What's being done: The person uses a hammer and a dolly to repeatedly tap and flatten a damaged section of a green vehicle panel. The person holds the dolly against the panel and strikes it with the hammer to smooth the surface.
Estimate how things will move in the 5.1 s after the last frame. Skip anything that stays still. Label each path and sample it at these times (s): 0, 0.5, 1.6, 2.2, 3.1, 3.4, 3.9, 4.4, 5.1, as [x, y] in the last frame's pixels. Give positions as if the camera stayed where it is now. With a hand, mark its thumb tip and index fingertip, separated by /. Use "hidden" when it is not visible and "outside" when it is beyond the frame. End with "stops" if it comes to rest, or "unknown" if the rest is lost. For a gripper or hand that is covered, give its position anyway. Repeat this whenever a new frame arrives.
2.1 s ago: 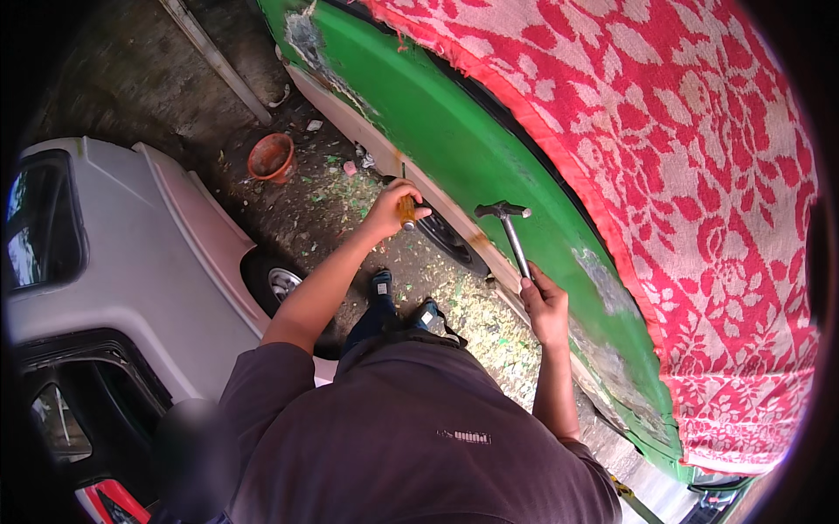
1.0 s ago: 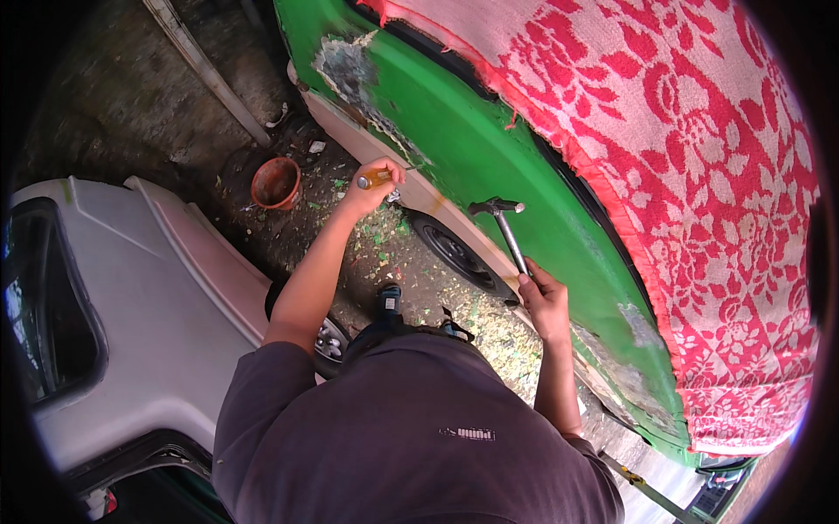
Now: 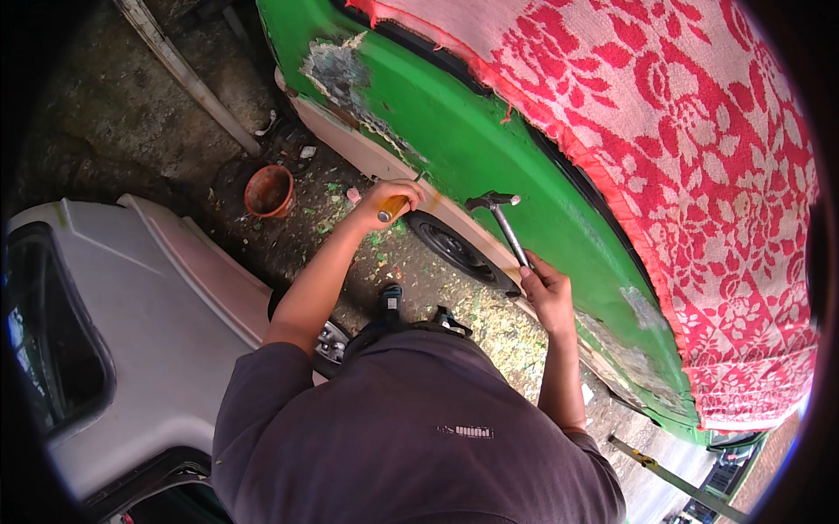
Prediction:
metal hammer: [507, 229] [507, 231] [498, 225] [431, 232] [397, 232] [405, 220] [408, 213] [398, 218] [426, 188]
yellow-handled screwdriver: [395, 204] [397, 211] [391, 200] [394, 193] [392, 191] [392, 190] [394, 185] [395, 184] [396, 174]
left hand: [412, 207]/[410, 206] [410, 218]/[404, 208] [413, 203]/[402, 200] [418, 194]/[404, 196] [420, 190]/[406, 193] [421, 191]/[405, 194] [422, 186]/[406, 189] [423, 186]/[407, 188] [421, 176]/[407, 181]
right hand: [520, 271]/[521, 251] [522, 271]/[520, 253] [516, 264]/[514, 249] [478, 275]/[461, 244] [462, 269]/[427, 239] [465, 264]/[430, 234] [461, 258]/[432, 225] [466, 260]/[432, 223] [474, 233]/[455, 200]

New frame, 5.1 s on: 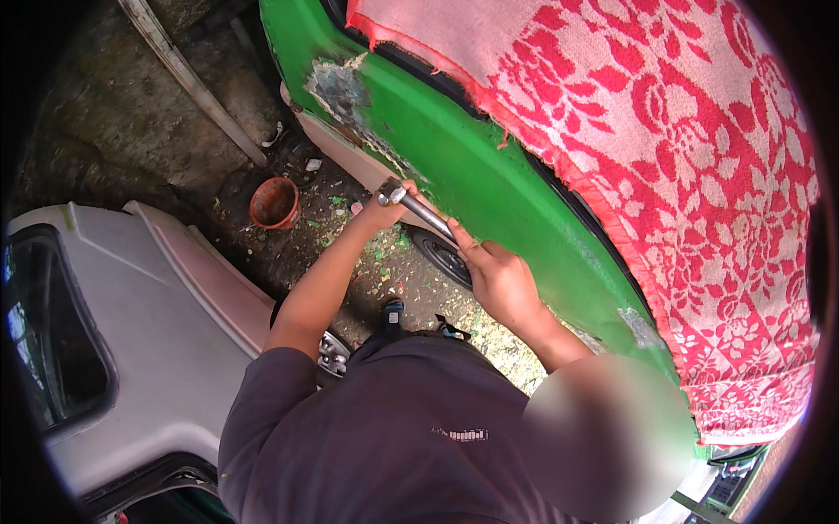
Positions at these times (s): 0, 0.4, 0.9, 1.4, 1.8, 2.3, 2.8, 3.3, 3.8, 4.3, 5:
metal hammer: [422, 211] [415, 212] [434, 182] [443, 175] [482, 173] [477, 180] [387, 257] [409, 240] [405, 232] [392, 265] [400, 257]
yellow-handled screwdriver: [396, 193] [400, 189] [401, 182] [420, 183] [382, 186] [384, 212] [389, 224] [384, 225] [382, 228] [387, 226] [391, 225]
left hand: [421, 195]/[407, 200] [424, 193]/[409, 198] [427, 189]/[422, 188] [436, 188]/[422, 191] [409, 188]/[400, 195] [412, 211]/[401, 216] [417, 218]/[407, 222] stops
right hand: [469, 255]/[450, 223] [468, 254]/[446, 224] [474, 234]/[459, 199] [481, 220]/[469, 183] [503, 224]/[503, 190] [502, 230]/[502, 197] [457, 281]/[413, 265] [474, 276]/[443, 250] [469, 265]/[437, 239] [461, 285]/[416, 269] [465, 287]/[431, 265]

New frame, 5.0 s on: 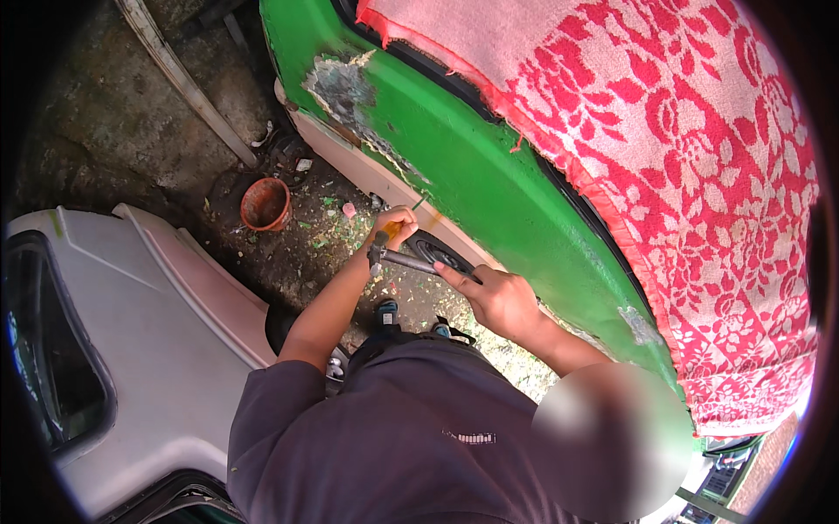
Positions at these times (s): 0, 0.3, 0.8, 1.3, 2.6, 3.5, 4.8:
metal hammer: [408, 261] [415, 250] [411, 256] [396, 257] [411, 236] [427, 223] [440, 198]
yellow-handled screwdriver: [393, 228] [390, 224] [392, 222] [389, 214] [397, 204] [410, 197] [404, 190]
left hand: [417, 226]/[406, 229] [417, 221]/[406, 224] [418, 218]/[408, 222] [418, 212]/[408, 217] [424, 201]/[413, 207] [434, 197]/[420, 204] [429, 188]/[416, 198]
right hand: [473, 290]/[440, 268] [477, 284]/[447, 259] [474, 289]/[443, 265] [464, 288]/[425, 264] [471, 275]/[440, 245] [475, 263]/[455, 234] [478, 243]/[466, 211]

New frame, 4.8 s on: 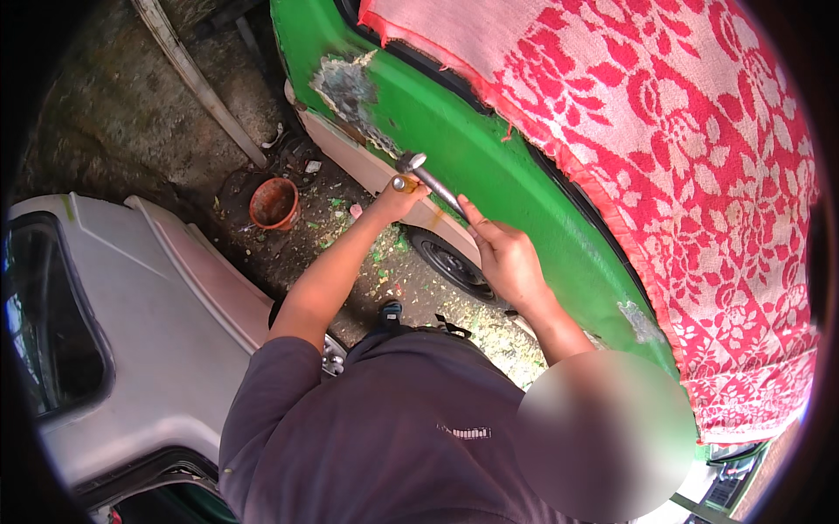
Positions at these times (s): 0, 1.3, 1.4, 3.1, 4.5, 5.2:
metal hammer: [437, 186] [479, 177] [479, 178] [565, 311] [607, 379] [587, 385]
yellow-handled screwdriver: [406, 185] [391, 185] [395, 189] [488, 272] [545, 364] [559, 356]
left hand: [431, 183]/[418, 193] [416, 185]/[413, 192] [419, 192]/[414, 197] [514, 276]/[502, 273] [556, 361]/[552, 359] [569, 350]/[566, 346]
right hand: [474, 231]/[461, 198] [504, 226]/[502, 196] [502, 226]/[499, 196] [566, 347]/[577, 327] [609, 404]/[613, 389] [590, 412]/[597, 398]

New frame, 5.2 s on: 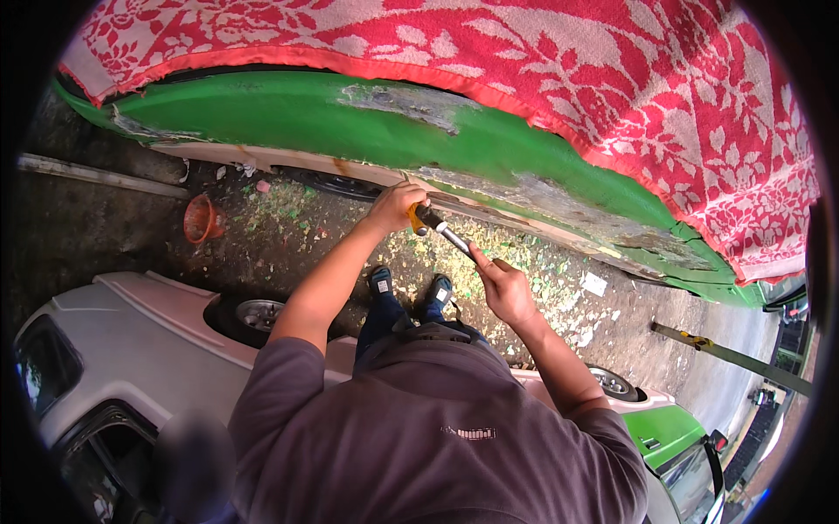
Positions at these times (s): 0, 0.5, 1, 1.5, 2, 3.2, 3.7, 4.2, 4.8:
metal hammer: [448, 234] [465, 244] [459, 264] [473, 264] [493, 247] [476, 221] [486, 226] [491, 245] [488, 206]
yellow-handled screwdriver: [416, 215] [417, 214] [417, 212] [417, 212] [424, 209] [410, 216] [432, 208] [433, 196] [409, 207]
left hand: [427, 202]/[418, 199] [429, 202]/[418, 203] [429, 200]/[419, 201] [428, 198]/[418, 201] [431, 197]/[424, 198] [417, 203]/[410, 202] [427, 197]/[425, 193] [420, 192]/[423, 186] [410, 193]/[406, 191]
right hand: [484, 273]/[473, 248] [491, 280]/[485, 255] [490, 275]/[474, 259] [490, 280]/[483, 262] [495, 271]/[493, 249] [490, 254]/[490, 230] [500, 264]/[501, 240] [491, 273]/[493, 251] [500, 246]/[502, 221]

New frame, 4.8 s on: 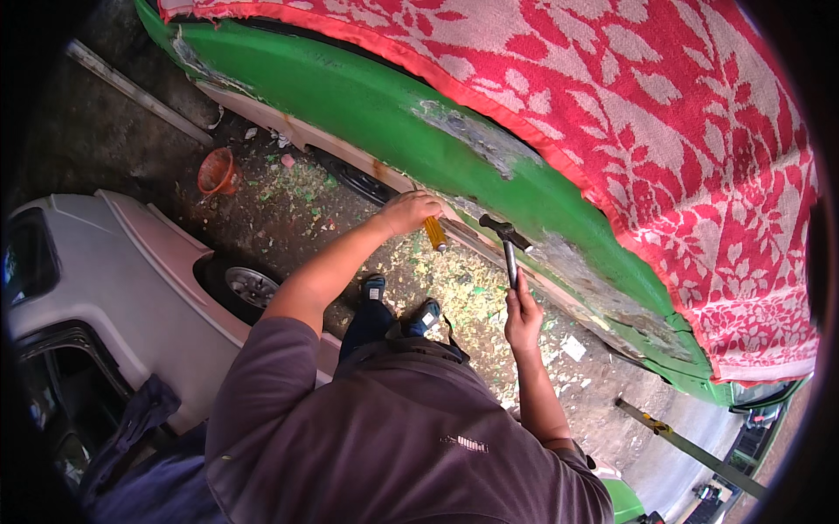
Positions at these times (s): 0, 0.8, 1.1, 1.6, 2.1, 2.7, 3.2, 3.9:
metal hammer: [509, 252] [471, 261] [488, 259] [487, 248] [483, 252] [488, 252] [489, 258] [483, 264]
yellow-handled screwdriver: [433, 229] [433, 207] [432, 221] [423, 222] [427, 221] [438, 221] [440, 215] [442, 206]
left hand: [439, 216]/[435, 213] [427, 199]/[427, 194] [436, 208]/[431, 205] [431, 208]/[425, 206] [422, 216]/[422, 211] [430, 211]/[435, 208] [433, 217]/[437, 213] [444, 206]/[436, 203]
right hand: [509, 292]/[518, 269] [485, 298]/[489, 275] [493, 296]/[498, 273] [491, 285]/[497, 261] [488, 289]/[495, 266] [493, 290]/[501, 268] [493, 295]/[499, 273] [491, 298]/[494, 277]

